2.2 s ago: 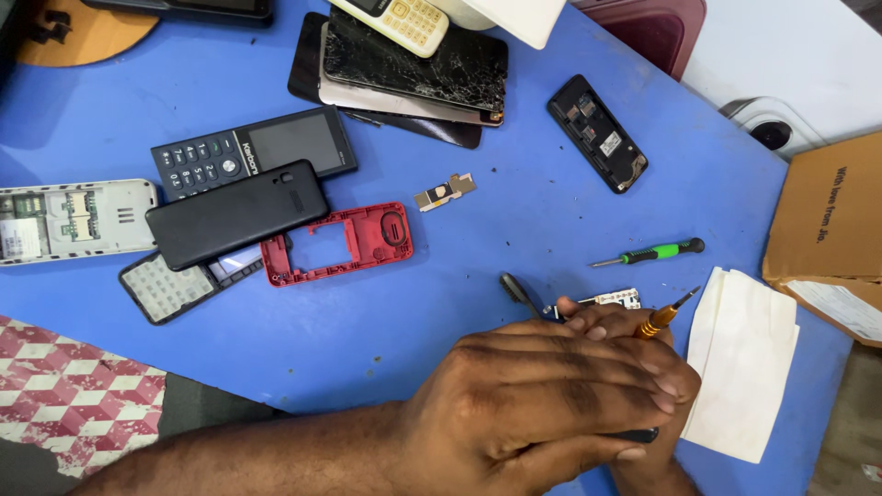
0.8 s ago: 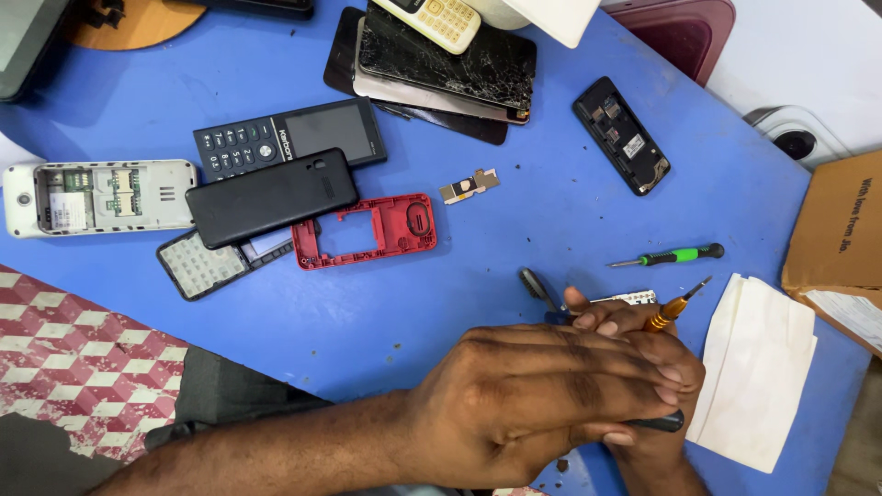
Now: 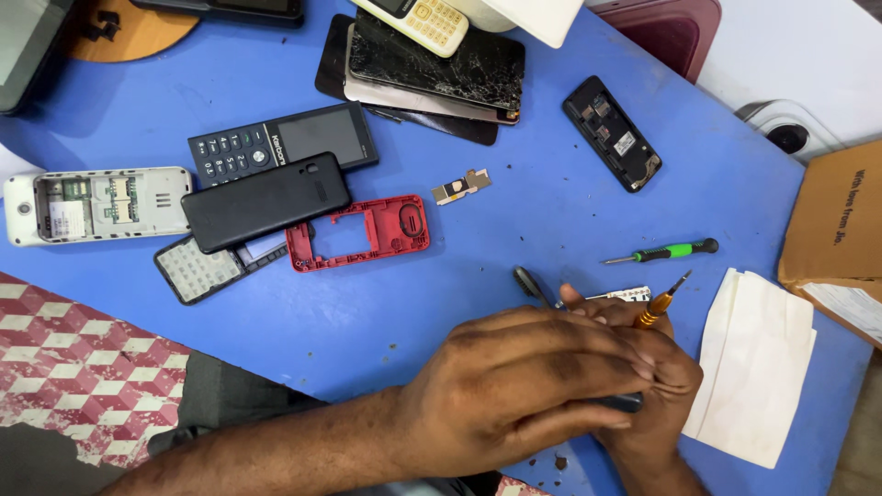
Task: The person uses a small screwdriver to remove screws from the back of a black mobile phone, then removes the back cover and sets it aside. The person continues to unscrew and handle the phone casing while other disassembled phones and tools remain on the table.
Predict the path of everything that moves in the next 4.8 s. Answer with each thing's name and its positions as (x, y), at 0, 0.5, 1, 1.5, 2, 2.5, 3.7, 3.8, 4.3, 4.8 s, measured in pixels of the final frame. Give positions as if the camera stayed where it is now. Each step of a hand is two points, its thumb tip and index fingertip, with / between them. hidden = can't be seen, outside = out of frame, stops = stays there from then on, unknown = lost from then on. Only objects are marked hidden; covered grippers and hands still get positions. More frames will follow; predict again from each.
black Jio keypad phone: (615, 402) (579, 347) (612, 359) (602, 362) (599, 361) (598, 359) (606, 338) (620, 351) (587, 342) (609, 365)
orange screwdriver: (653, 311) (641, 320) (659, 331) (650, 338) (643, 336) (635, 334) (707, 328) (713, 327) (677, 332) (647, 339)
left hand: (620, 435)/(630, 377) (588, 374)/(590, 342) (582, 380)/(607, 335) (585, 376)/(605, 345) (581, 372)/(599, 346) (572, 366)/(596, 342) (566, 350)/(568, 317) (571, 363)/(578, 328) (576, 371)/(584, 334) (617, 404)/(648, 337)
right hand: (589, 371)/(598, 341) (591, 375)/(604, 332) (601, 366)/(624, 330) (599, 363)/(620, 337) (595, 360)/(616, 334) (585, 367)/(613, 336) (653, 373)/(661, 329) (667, 371)/(669, 331) (620, 390)/(642, 335) (622, 359)/(635, 341)

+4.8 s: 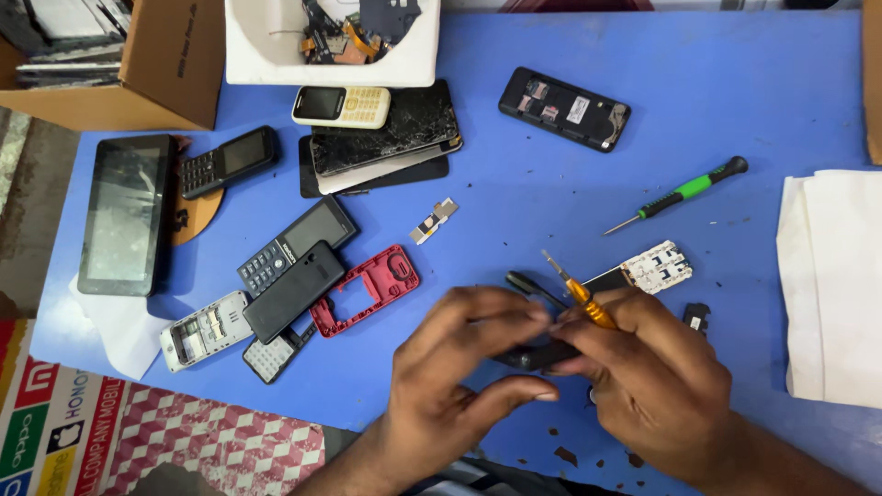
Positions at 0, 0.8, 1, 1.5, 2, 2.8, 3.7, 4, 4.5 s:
black Jio keypad phone: (540, 354) (545, 357) (535, 358) (522, 357) (530, 353) (531, 362) (530, 359) (501, 338) (449, 371)
orange screwdriver: (595, 311) (594, 308) (586, 317) (586, 327) (593, 323) (603, 329) (602, 323) (620, 276) (648, 239)
left hand: (552, 392)/(537, 320) (513, 391)/(515, 340) (500, 379)/(505, 341) (498, 378)/(494, 339) (497, 362)/(497, 344) (502, 375)/(502, 336) (507, 371)/(506, 334) (465, 340)/(473, 301) (441, 413)/(432, 325)
right hand: (589, 339)/(565, 321) (564, 371)/(569, 319) (557, 384)/(564, 332) (552, 363)/(557, 334) (558, 359)/(557, 338) (569, 387)/(543, 334) (555, 371)/(556, 333) (589, 342)/(589, 290) (625, 283)/(621, 261)

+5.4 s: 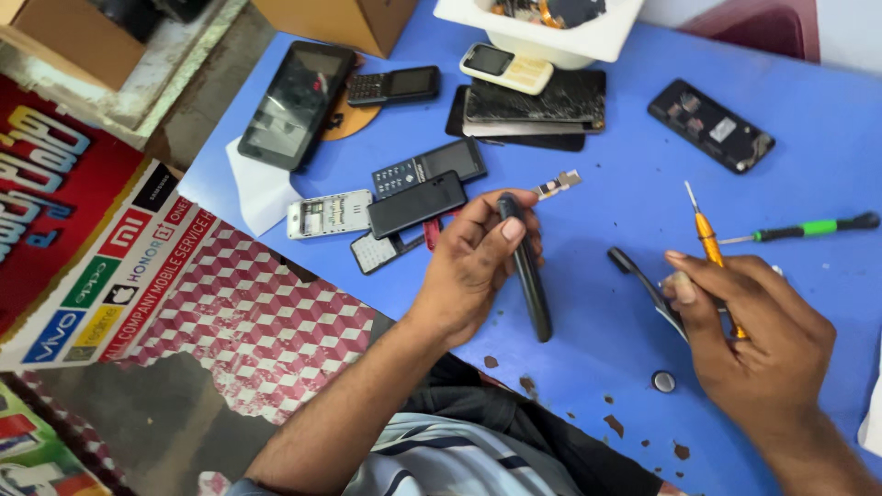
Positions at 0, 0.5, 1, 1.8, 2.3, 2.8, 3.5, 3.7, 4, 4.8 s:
black Jio keypad phone: (528, 270) (511, 266) (567, 250) (639, 235) (782, 182) (873, 144) outside (877, 143) outside outside
orange screwdriver: (715, 259) (722, 235) (735, 218) (717, 218) (872, 180) outside outside outside outside outside
left hand: (520, 226)/(531, 201) (508, 213)/(518, 197) (552, 242)/(550, 180) (618, 232)/(606, 174) (608, 264)/(606, 213) (519, 312)/(517, 289) (494, 304)/(497, 285) (495, 303)/(497, 285) (498, 305)/(501, 287) (508, 346)/(508, 328)
right hand: (676, 278)/(677, 253) (684, 253)/(683, 237) (693, 254)/(690, 222) (599, 290)/(682, 201) (738, 223)/(833, 156) (829, 172)/outside (839, 173)/outside (855, 171)/outside outside outside

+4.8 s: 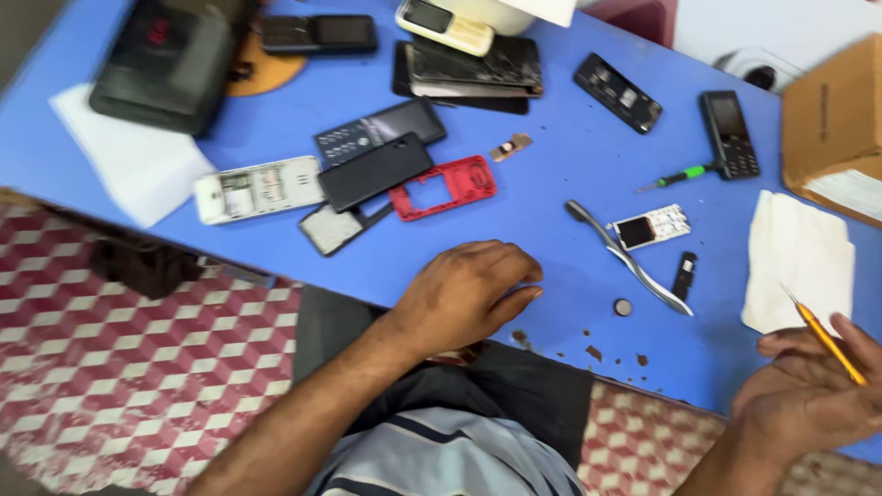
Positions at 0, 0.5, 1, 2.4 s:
orange screwdriver: (827, 339) (776, 312) (769, 326) (744, 351)
black phone back housing with white label: (617, 92) (617, 92) (617, 92) (562, 308)
left hand: (536, 296)/(529, 280) (475, 383)/(487, 339) (607, 159)/(658, 111) (556, 305)/(574, 251)
right hand: (878, 411)/(824, 341) (808, 335)/(752, 303) (793, 330)/(749, 313) (759, 361)/(733, 345)

